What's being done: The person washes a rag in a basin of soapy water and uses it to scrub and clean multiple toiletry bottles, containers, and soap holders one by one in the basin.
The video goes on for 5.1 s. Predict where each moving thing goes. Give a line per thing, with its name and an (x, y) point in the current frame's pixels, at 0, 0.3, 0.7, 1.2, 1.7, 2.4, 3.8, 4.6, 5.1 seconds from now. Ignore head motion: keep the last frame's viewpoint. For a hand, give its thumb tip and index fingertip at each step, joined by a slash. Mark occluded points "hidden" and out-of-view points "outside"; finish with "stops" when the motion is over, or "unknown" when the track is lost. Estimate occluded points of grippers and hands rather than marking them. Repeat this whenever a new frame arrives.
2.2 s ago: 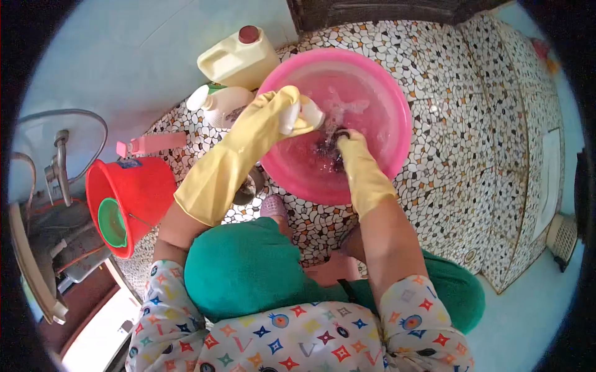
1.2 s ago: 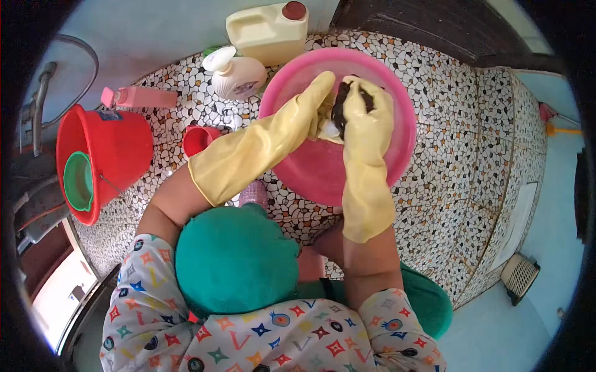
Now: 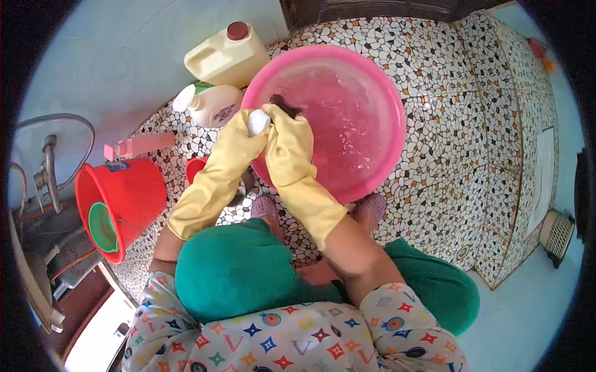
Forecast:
dark brown rag: (285, 107) (305, 132) (304, 130) (315, 100) (318, 155) (310, 132) (365, 132) (342, 142) (327, 129)
white rectangular pump bottle with red collar: (261, 125) (279, 130) (275, 130) (288, 121) (308, 116) (279, 120) (295, 124) (307, 140) (296, 142)
left hand: (269, 128)/(259, 118) (273, 132)/(268, 108) (279, 139)/(272, 118) (269, 120)/(267, 111) (271, 108)/(276, 99) (275, 116)/(263, 107) (305, 131)/(308, 120) (291, 115)/(295, 107) (298, 133)/(304, 133)
right hand: (275, 123)/(267, 117) (306, 132)/(306, 130) (325, 103)/(306, 98) (309, 94)/(300, 94) (334, 123)/(316, 115) (327, 117)/(317, 110) (348, 125)/(352, 122) (344, 145)/(339, 132) (317, 151)/(310, 132)

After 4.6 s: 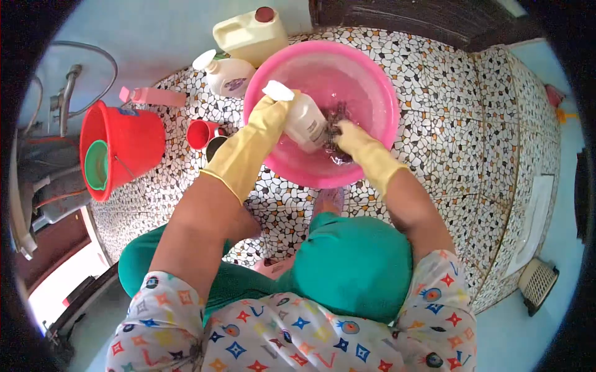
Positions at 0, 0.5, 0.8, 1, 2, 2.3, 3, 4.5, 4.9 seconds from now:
dark brown rag: (336, 135) (321, 112) (309, 121) (330, 111) (332, 112) (340, 130) (310, 120) (326, 149) (322, 147)
white rectangular pump bottle with red collar: (302, 121) (298, 128) (301, 138) (295, 132) (298, 117) (293, 101) (269, 104) (101, 67) (154, 88)
left hand: (292, 95)/(298, 90) (296, 115)/(302, 118) (299, 113)/(304, 113) (284, 118)/(292, 116) (293, 134)/(285, 110) (284, 118)/(277, 96) (266, 102)/(269, 93) (63, 84)/(77, 66) (150, 79)/(150, 78)
right hand: (338, 137)/(336, 125) (308, 130)/(305, 111) (308, 100)/(309, 98) (332, 114)/(331, 110) (330, 110)/(328, 107) (333, 110)/(324, 112) (314, 107)/(309, 102) (331, 122)/(334, 124) (325, 127)/(330, 125)

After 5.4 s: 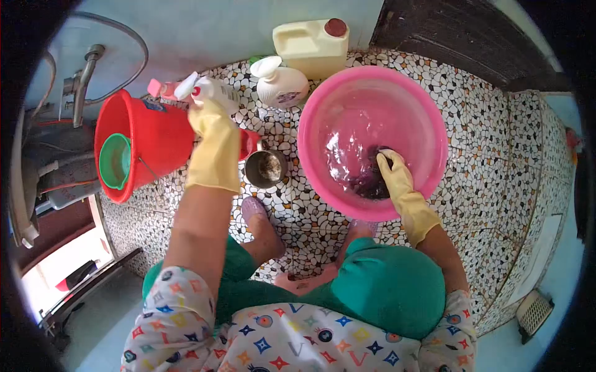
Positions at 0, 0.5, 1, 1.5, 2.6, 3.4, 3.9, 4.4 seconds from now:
dark brown rag: (372, 177) (369, 170) (367, 167) (373, 164) (370, 158) (375, 153) (378, 157) (387, 155)
white oval pump bottle with purple label: (282, 86) (282, 90) (331, 106) (365, 133) (377, 131) (345, 128) (365, 141) (357, 142)
left hand: (208, 84)/(206, 81) (275, 65)/(267, 63) (360, 80)/(344, 69) (387, 113)/(385, 108) (381, 116)/(389, 111) (341, 106)/(353, 107) (369, 135)/(377, 115) (363, 142)/(358, 126)
right hand: (379, 157)/(382, 151) (373, 180)/(374, 152) (376, 173)/(381, 157) (381, 165)/(383, 149) (382, 111)/(377, 111) (390, 131)/(373, 123) (388, 135)/(385, 130) (396, 138)/(387, 126)

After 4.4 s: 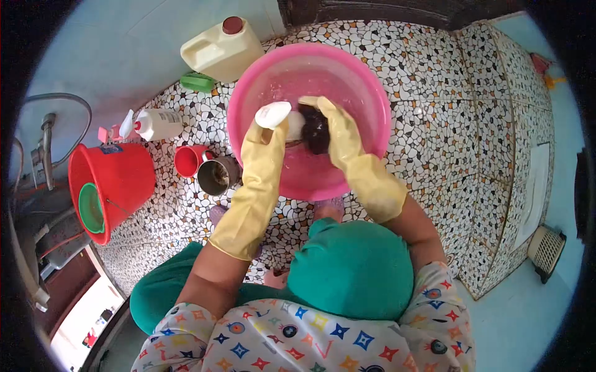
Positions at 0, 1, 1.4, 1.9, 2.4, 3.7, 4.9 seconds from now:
dark brown rag: (314, 128) (306, 137) (294, 144) (334, 133) (322, 156) (307, 137) (307, 141)
white oval pump bottle with purple label: (290, 126) (276, 143) (281, 144) (297, 142) (275, 119) (165, 123) hidden
left hand: (282, 124)/(275, 110) (249, 125)/(254, 112) (248, 118)/(262, 105) (233, 115)/(267, 106) (190, 113)/(222, 92) (158, 110)/(150, 104) (208, 52)/(200, 60)
right hand: (317, 109)/(307, 100) (301, 116)/(289, 117) (277, 108)/(280, 114) (332, 108)/(315, 114) (314, 125)/(306, 138) (314, 138)/(317, 114) (324, 152)/(316, 133)

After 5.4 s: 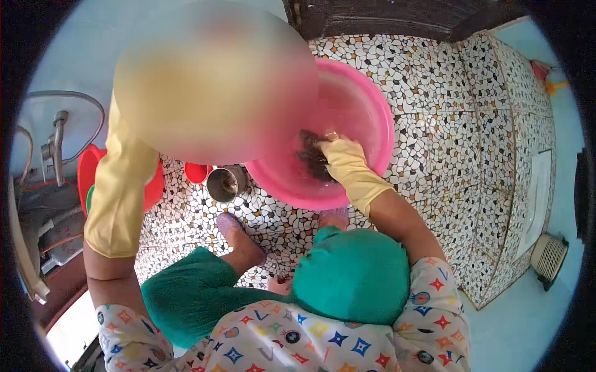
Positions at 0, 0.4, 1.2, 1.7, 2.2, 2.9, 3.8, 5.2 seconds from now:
dark brown rag: (314, 155) (316, 160) (318, 133) (301, 108) (337, 108) (335, 112) (310, 109) (342, 129)
left hand: (196, 76)/(189, 64) (282, 111)/(275, 102) (298, 140)/(286, 126) (299, 133)/(289, 132) (302, 136)/(289, 137) (301, 137)/(289, 134) (300, 137)/(288, 139) (299, 137)/(287, 134)
right hand: (330, 161)/(318, 143) (323, 147)/(318, 131) (334, 133)/(313, 102) (302, 88)/(302, 82) (327, 89)/(330, 88) (342, 109)/(335, 87) (296, 88)/(311, 81) (347, 112)/(338, 101)

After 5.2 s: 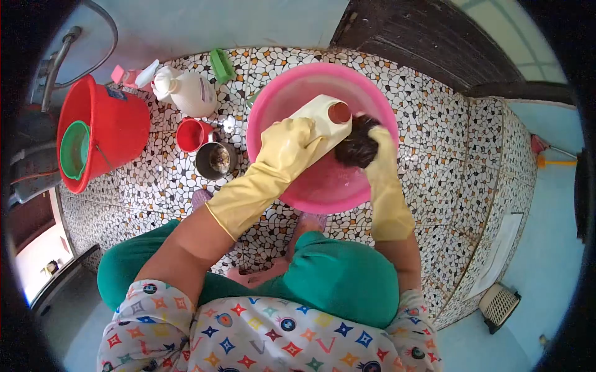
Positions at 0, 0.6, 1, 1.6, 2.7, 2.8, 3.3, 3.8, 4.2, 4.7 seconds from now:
dark brown rag: (357, 144) (345, 114) (346, 164) hidden (321, 118) (321, 118) (353, 141) (321, 127) (348, 144) (335, 173)
cream plastic jug with dark red cap: (319, 123) (313, 121) (324, 137) (328, 149) (320, 124) (311, 128) (315, 132) (321, 123) (315, 129) (315, 126)
left hand: (318, 139)/(306, 132) (322, 141)/(309, 140) (319, 150)/(314, 140) (318, 157)/(317, 131) (283, 131)/(276, 124) (285, 138)/(280, 129) (293, 146)/(295, 144) (298, 147)/(298, 139) (288, 151)/(294, 133) (278, 113)/(288, 107)
right hand: (368, 130)/(361, 117) (341, 84)/(336, 88) (352, 121)/(346, 121) (321, 122)/(318, 113) (301, 130)/(302, 107) (312, 126)/(313, 105) (363, 129)/(360, 138) (324, 148)/(327, 131) (364, 117)/(363, 118) (351, 132)/(342, 134)

